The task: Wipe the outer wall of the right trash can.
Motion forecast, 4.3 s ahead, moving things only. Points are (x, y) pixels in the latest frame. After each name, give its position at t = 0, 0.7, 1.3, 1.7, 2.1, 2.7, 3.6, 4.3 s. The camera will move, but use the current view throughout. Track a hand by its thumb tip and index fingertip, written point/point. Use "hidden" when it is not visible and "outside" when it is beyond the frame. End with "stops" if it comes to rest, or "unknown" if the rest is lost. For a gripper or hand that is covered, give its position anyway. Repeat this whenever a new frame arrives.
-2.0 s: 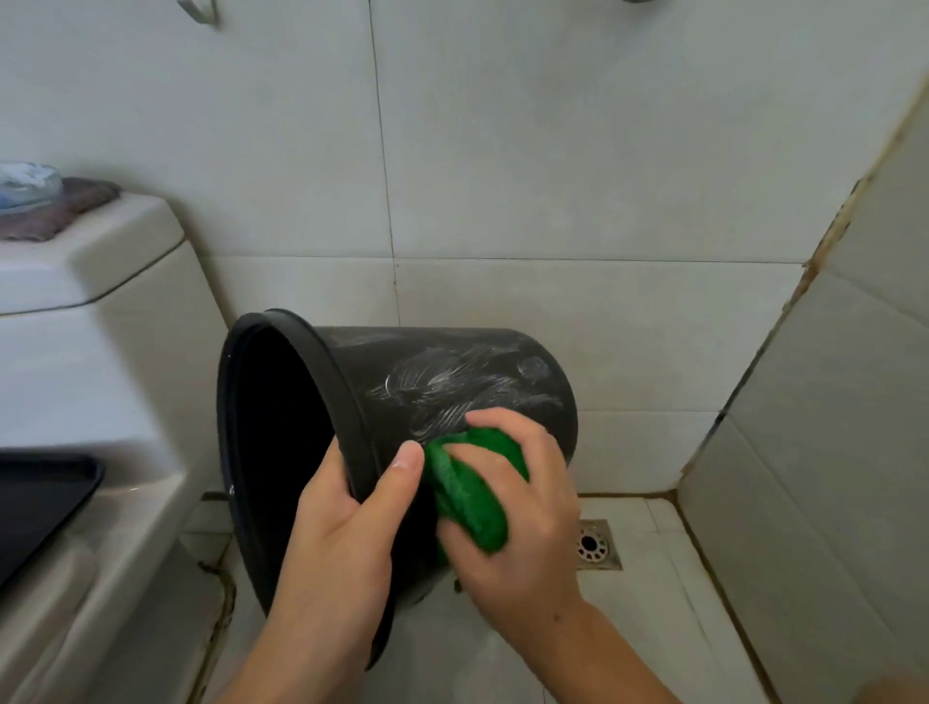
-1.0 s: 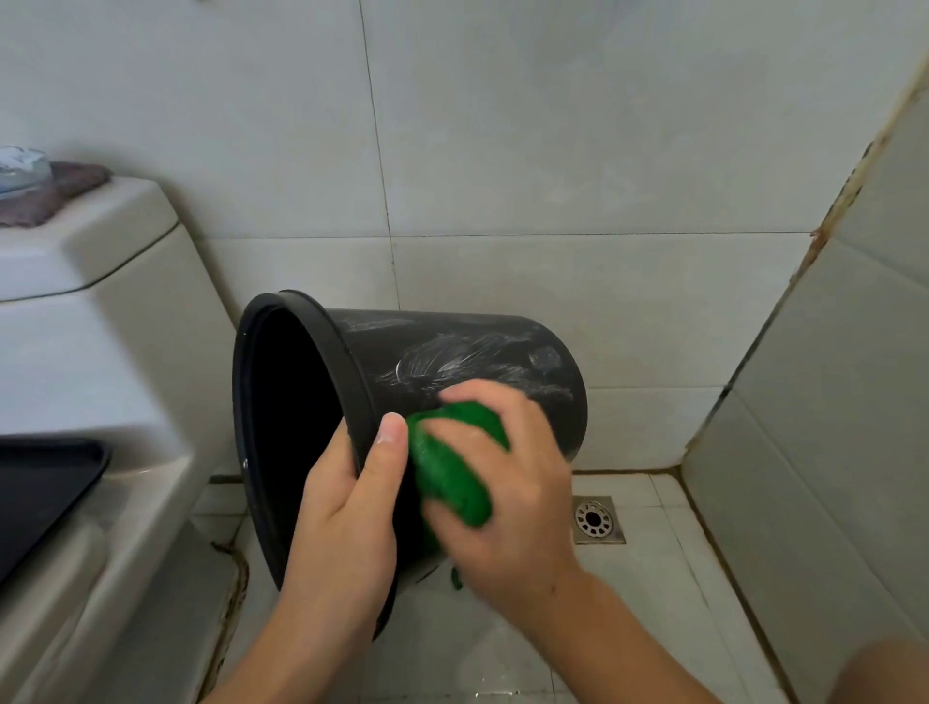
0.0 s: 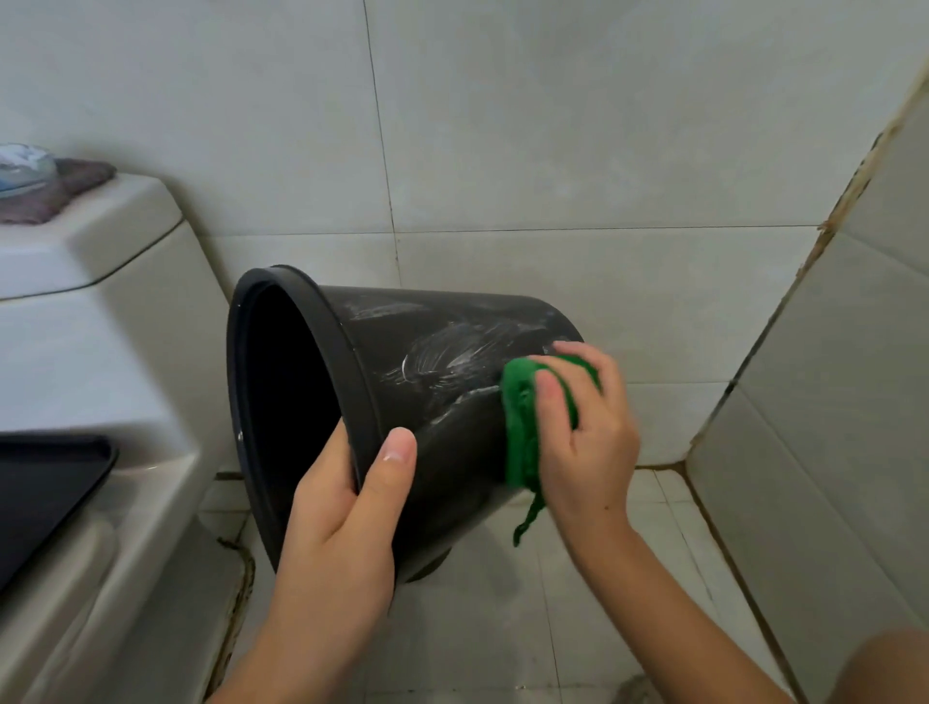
black plastic trash can: (414, 406) (425, 408) (436, 404) (429, 398) (427, 408) (445, 409) (459, 408) (437, 409)
green cloth: (537, 418) (574, 410) (567, 405) (486, 434) (579, 410) (438, 484) (619, 417) (596, 446)
left hand: (405, 449)/(438, 379) (410, 467)/(446, 403) (420, 454)/(463, 393) (444, 430)/(464, 382) (414, 448)/(455, 395) (411, 395)/(428, 436) (452, 445)/(477, 416) (365, 369)/(389, 358)
right hand: (551, 370)/(535, 358) (569, 355)/(569, 350) (558, 344)/(562, 343) (464, 391)/(472, 377) (579, 348)/(577, 348) (405, 468)/(404, 434) (596, 361)/(611, 354) (592, 386)/(605, 386)

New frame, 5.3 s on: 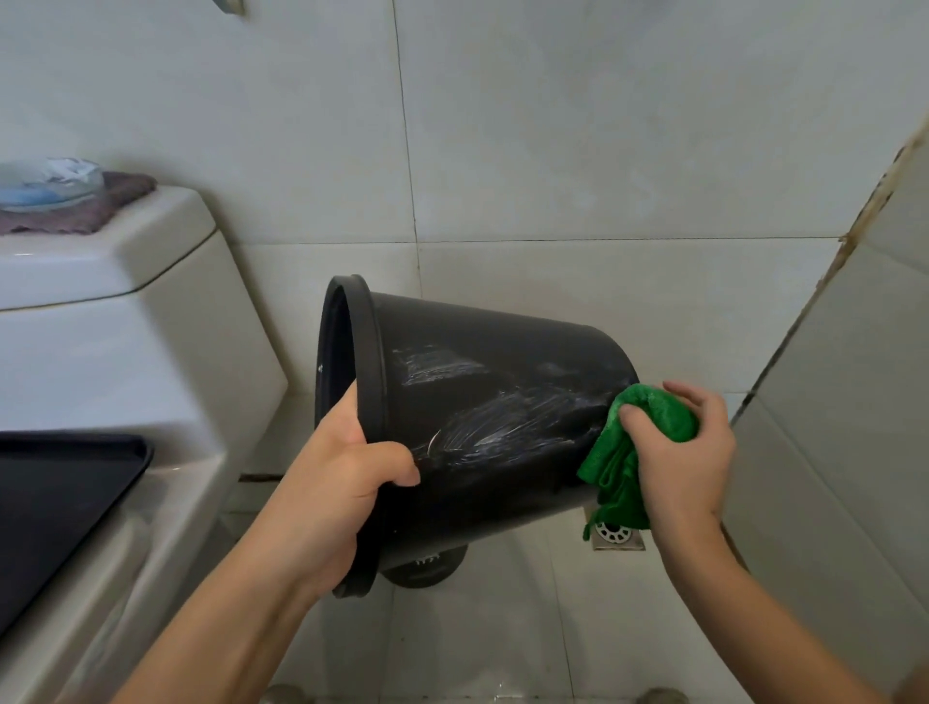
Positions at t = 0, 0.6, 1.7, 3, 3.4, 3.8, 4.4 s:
black plastic trash can: (467, 421) (465, 414) (450, 414) (476, 426) (473, 430) (435, 419) (446, 420)
green cloth: (630, 453) (591, 418) (565, 416) (489, 476) (635, 354) (534, 417) (472, 474)
left hand: (416, 486)/(456, 390) (501, 451)/(509, 398) (489, 442)/(494, 390) (421, 415)/(441, 379) (420, 406)/(442, 372) (392, 396)/(409, 360) (449, 407)/(445, 374)
right hand: (627, 401)/(657, 383) (573, 375)/(579, 363) (549, 382)/(554, 359) (471, 479)/(497, 405) (588, 354)/(681, 326) (528, 422)/(541, 392) (447, 464)/(466, 388)

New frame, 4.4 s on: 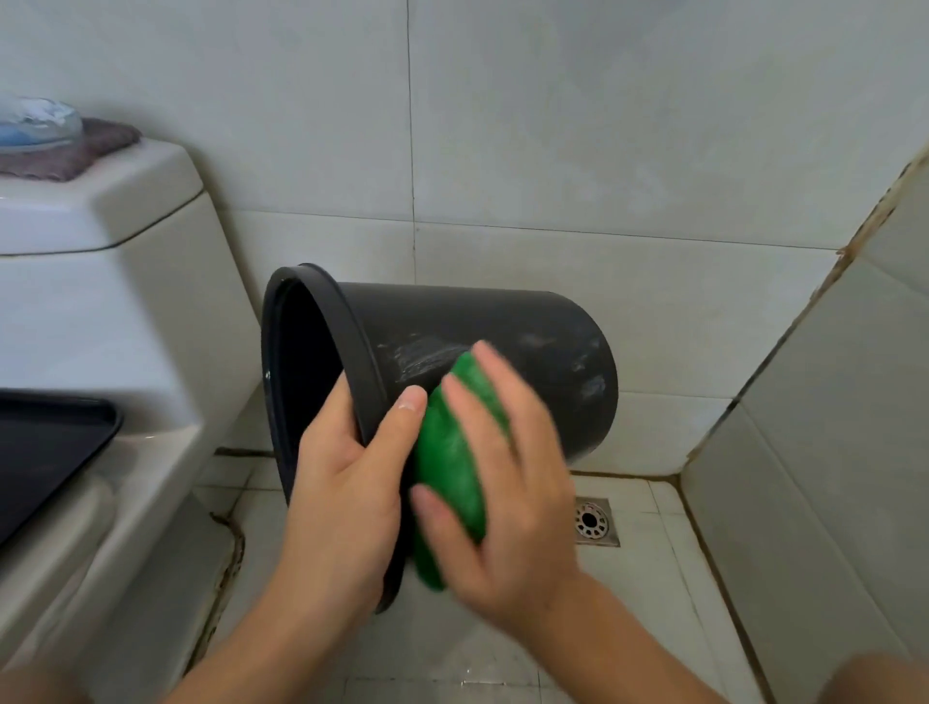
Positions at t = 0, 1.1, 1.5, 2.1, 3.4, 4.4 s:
black plastic trash can: (433, 404) (431, 392) (440, 404) (445, 405) (460, 399) (431, 384)
green cloth: (456, 462) (487, 435) (487, 441) (500, 440) (610, 413) (623, 399)
left hand: (437, 390)/(435, 355) (469, 417)/(490, 365) (470, 438)/(498, 386) (477, 443)/(509, 408) (404, 385)/(432, 351) (395, 406)/(442, 366)
right hand: (430, 450)/(455, 371) (466, 404)/(480, 340) (468, 412)/(461, 354) (486, 404)/(474, 355) (615, 364)/(621, 337) (631, 343)/(635, 330)

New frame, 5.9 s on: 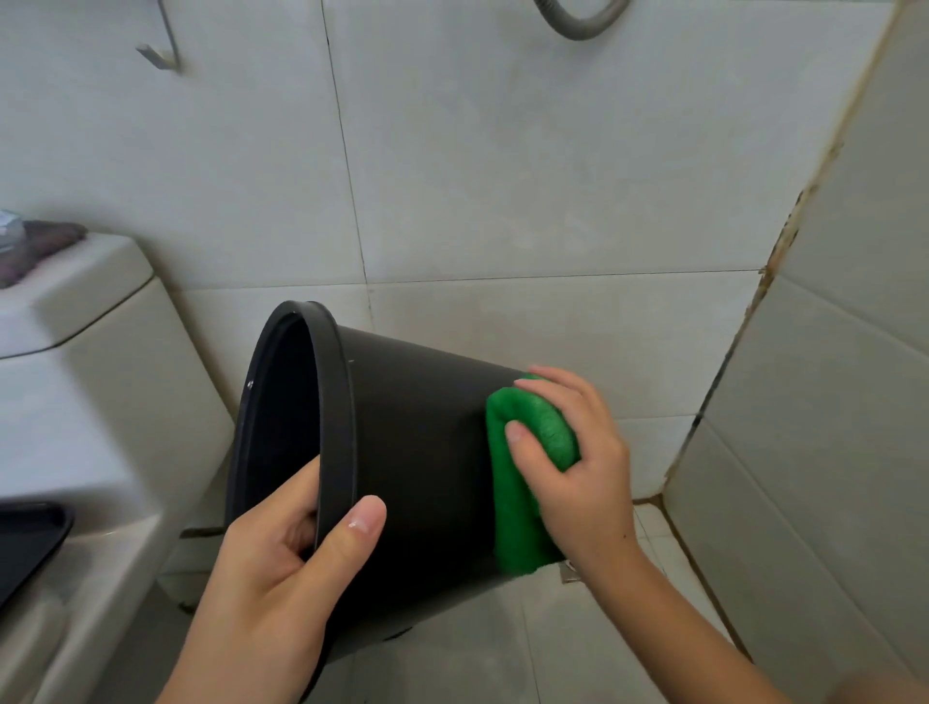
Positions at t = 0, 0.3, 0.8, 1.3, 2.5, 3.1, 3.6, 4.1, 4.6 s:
black plastic trash can: (399, 472) (389, 475) (414, 490) (448, 521) (445, 522) (479, 482) (455, 473) (486, 491) (547, 568)
green cloth: (525, 472) (577, 455) (514, 464) (518, 451) (583, 480) (492, 534) (608, 451) (669, 468) (684, 520)
left hand: (395, 529)/(409, 458) (426, 566)/(429, 464) (426, 548)/(455, 470) (454, 589)/(503, 515) (420, 511)/(442, 483) (382, 461)/(422, 434) (383, 469)/(416, 426) (482, 466)/(509, 444) (566, 513)/(564, 490)
right hand: (513, 421)/(511, 383) (561, 404)/(565, 392) (498, 406)/(495, 381) (488, 385)/(479, 371) (574, 420)/(571, 417) (452, 532)/(474, 485) (603, 395)/(607, 383) (671, 404)/(678, 404) (676, 453)/(680, 450)

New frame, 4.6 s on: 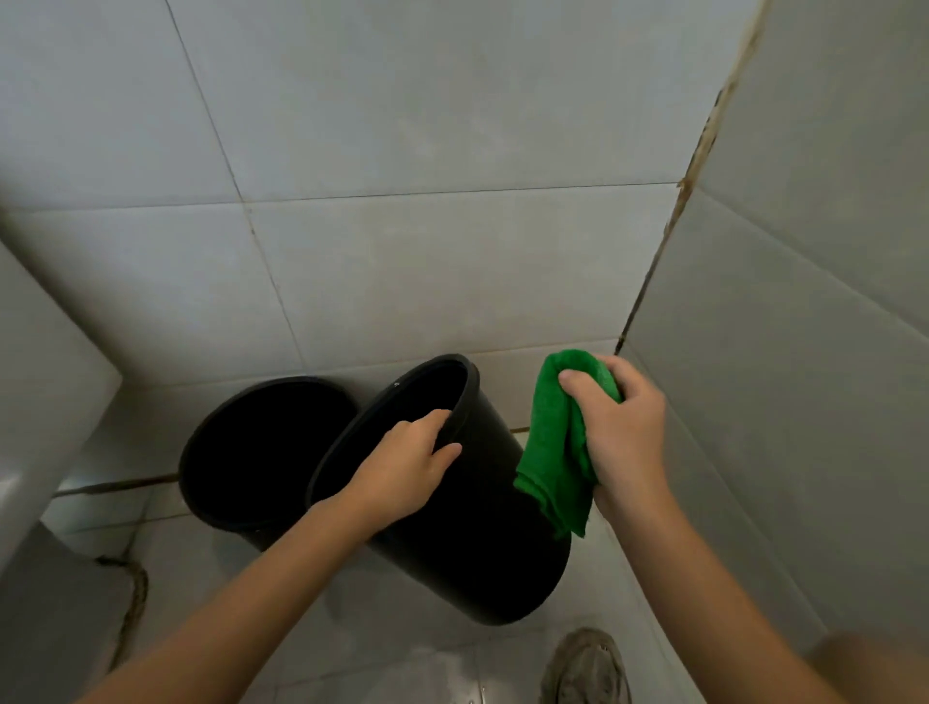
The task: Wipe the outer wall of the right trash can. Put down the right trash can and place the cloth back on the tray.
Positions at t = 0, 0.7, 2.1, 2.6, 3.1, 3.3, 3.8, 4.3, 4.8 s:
black plastic trash can: (443, 494) (439, 452) (455, 442) (467, 441) (459, 439) (450, 443) (444, 449) stops
green cloth: (562, 438) (561, 459) (557, 460) (560, 457) (560, 458) (563, 459) (534, 451) (225, 389) outside
left hand: (462, 439)/(463, 418) (477, 504)/(483, 480) (493, 484)/(473, 482) (497, 483)/(472, 482) (489, 488)/(460, 488) (493, 477)/(462, 488) (472, 409)/(484, 401) (187, 396)/(186, 362) outside
right hand: (560, 373)/(561, 369) (558, 396)/(558, 393) (562, 404)/(562, 402) (564, 401)/(564, 398) (567, 403)/(567, 401) (569, 403)/(570, 402) (543, 392)/(544, 392) (265, 333)/(260, 326) outside

